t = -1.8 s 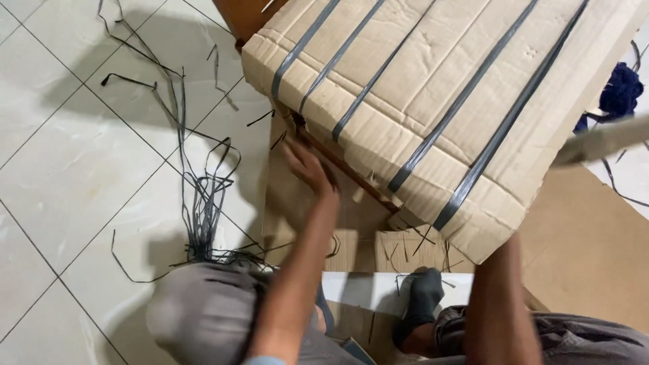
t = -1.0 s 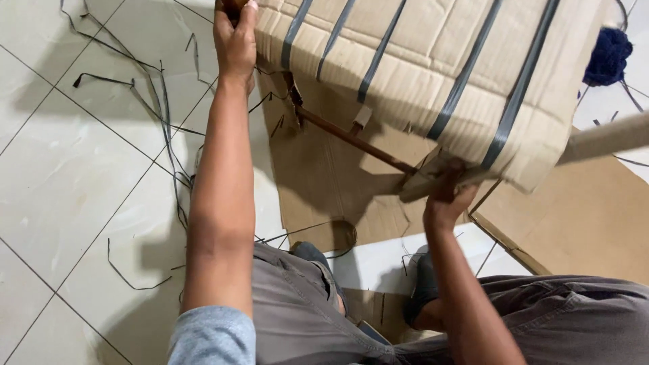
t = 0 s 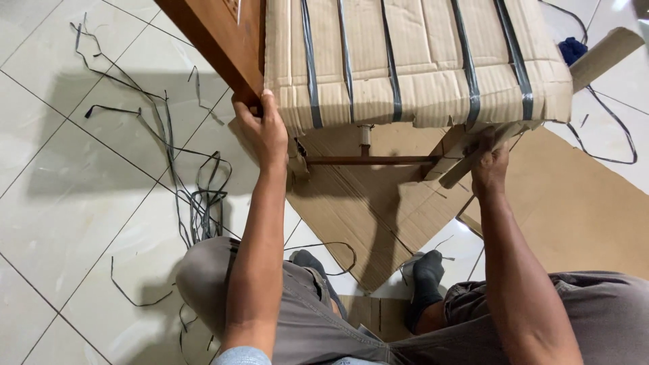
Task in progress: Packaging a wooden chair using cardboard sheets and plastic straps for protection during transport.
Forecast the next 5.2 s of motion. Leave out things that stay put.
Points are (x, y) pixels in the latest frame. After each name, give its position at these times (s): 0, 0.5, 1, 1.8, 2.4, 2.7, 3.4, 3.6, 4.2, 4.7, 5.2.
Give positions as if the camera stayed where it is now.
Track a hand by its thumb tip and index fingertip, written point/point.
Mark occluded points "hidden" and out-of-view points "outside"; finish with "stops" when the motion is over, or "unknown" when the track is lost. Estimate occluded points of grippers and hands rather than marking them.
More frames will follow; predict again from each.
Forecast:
wooden chair wrapped in cardboard: (396, 76) (392, 81) (335, 102) stops
folded cardboard strip: (537, 112) (524, 151) (375, 227) (372, 175) (368, 165) (369, 164) (371, 169) (366, 164) stops
single gray plastic strap: hidden hidden hidden hidden hidden hidden (332, 240) (319, 241) (277, 244) (262, 247) (232, 227)
tangled bunch of plastic straps: (203, 203) (203, 203) (203, 203) (203, 203) (203, 203) (203, 203) (203, 203) (203, 203) (203, 203) (185, 241) (173, 258)
left hand: (269, 94)/(256, 95) (267, 106)/(258, 110) (320, 182)/(318, 186) (325, 171)/(324, 187) (328, 160)/(327, 172) (328, 162)/(327, 176) (309, 212)/(309, 215) (293, 230)/(293, 232) (255, 262)/(263, 258) (202, 262)/(203, 257) (234, 229)/(222, 219)
right hand: (482, 136)/(475, 138) (470, 157)/(464, 165) (363, 239)/(381, 233) (375, 174)/(372, 162) (370, 162)/(364, 147) (377, 165)/(373, 146) (357, 189)/(360, 163) (328, 226)/(327, 214) (283, 236)/(291, 237) (278, 238)/(280, 236) (219, 230)/(220, 220)

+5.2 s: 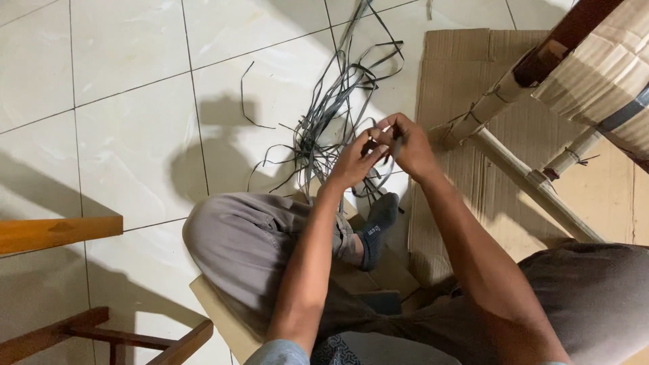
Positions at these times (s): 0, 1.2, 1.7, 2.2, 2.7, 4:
single gray plastic strap: (383, 145) (386, 177) (392, 177) (391, 176) (368, 153) (393, 186)
left hand: (385, 149)/(378, 129) (335, 167)/(336, 162) (347, 181)/(346, 191) (337, 122)/(329, 117) (302, 161)/(273, 151) (367, 158)/(368, 154)
right hand: (374, 139)/(379, 130) (406, 192)/(406, 186) (410, 193)/(410, 189) (411, 178)/(410, 173) (386, 185)/(385, 172) (426, 202)/(429, 206)

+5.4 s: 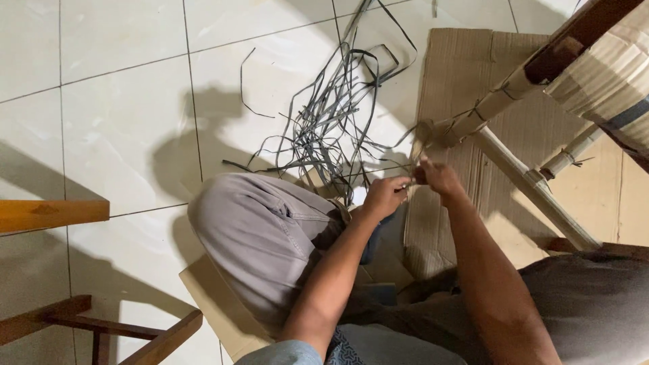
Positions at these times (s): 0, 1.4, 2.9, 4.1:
folded cardboard strip: (534, 188) (534, 188) (509, 195) (529, 197)
single gray plastic strap: (406, 168) (495, 242) (539, 240) (547, 244)
left hand: (409, 192)/(410, 178) (459, 263)/(459, 263) (548, 233)/(543, 224) (580, 230)/(562, 233)
right hand: (422, 161)/(425, 171) (515, 225)/(515, 227) (559, 241)/(551, 240) (570, 237)/(563, 240)

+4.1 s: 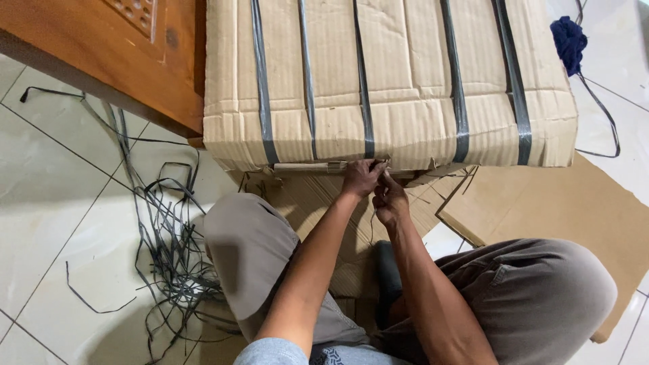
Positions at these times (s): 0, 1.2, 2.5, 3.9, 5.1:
single gray plastic strap: (377, 188) (385, 164) (380, 193) (384, 172) (387, 170)
right hand: (384, 171)/(383, 176) (390, 168)/(392, 163) (380, 188)/(377, 185) (381, 176)/(382, 178) (385, 175)/(386, 176)

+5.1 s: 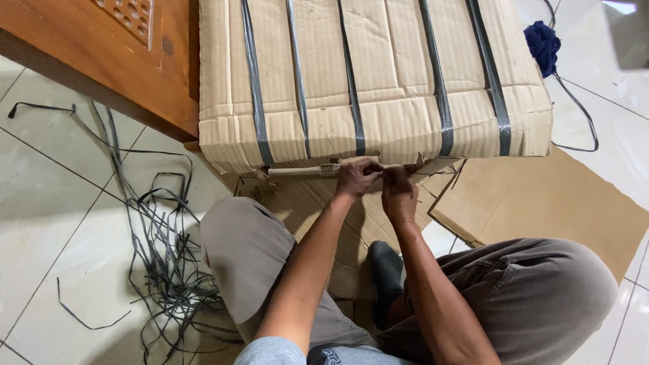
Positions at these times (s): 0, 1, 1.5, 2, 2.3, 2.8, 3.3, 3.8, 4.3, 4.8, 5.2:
single gray plastic strap: (383, 171) (379, 172) (380, 175) (382, 174) (382, 173) (381, 174) (375, 174) (372, 179) (380, 171) stops
left hand: (379, 174)/(383, 169) (376, 172)/(379, 165) (373, 173)/(379, 168) (378, 172)/(378, 170) (381, 171)/(377, 166) (382, 171)/(380, 168) (373, 165)/(370, 170) (366, 163)/(362, 173) (379, 171)/(378, 171) stops

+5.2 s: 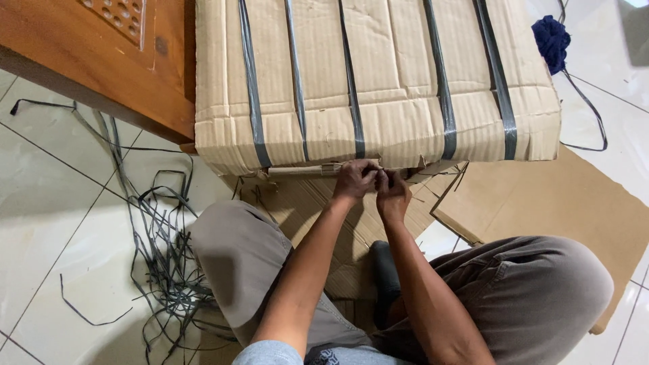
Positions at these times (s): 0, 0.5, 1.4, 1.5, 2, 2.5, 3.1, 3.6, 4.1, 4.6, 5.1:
single gray plastic strap: (380, 172) (380, 173) (378, 174) (378, 173) (378, 173) (377, 174) (378, 183) (374, 189) (372, 189) (338, 215) (292, 243)
left hand: (376, 172)/(378, 169) (375, 173)/(377, 171) (374, 173)/(377, 169) (374, 173)/(377, 169) (377, 174)/(378, 171) (376, 173)/(378, 172) (374, 167)/(374, 168) (376, 170)/(376, 169) (373, 166)/(372, 165) (347, 166)/(353, 177) (281, 230)/(282, 231)
right hand: (382, 170)/(381, 175) (381, 171)/(384, 178) (378, 175)/(380, 175) (378, 175)/(379, 173) (380, 176)/(379, 172) (379, 177)/(380, 173) (379, 189)/(378, 191) (377, 194)/(376, 200) (371, 202)/(370, 205) (338, 218)/(339, 224) (299, 246)/(301, 248)

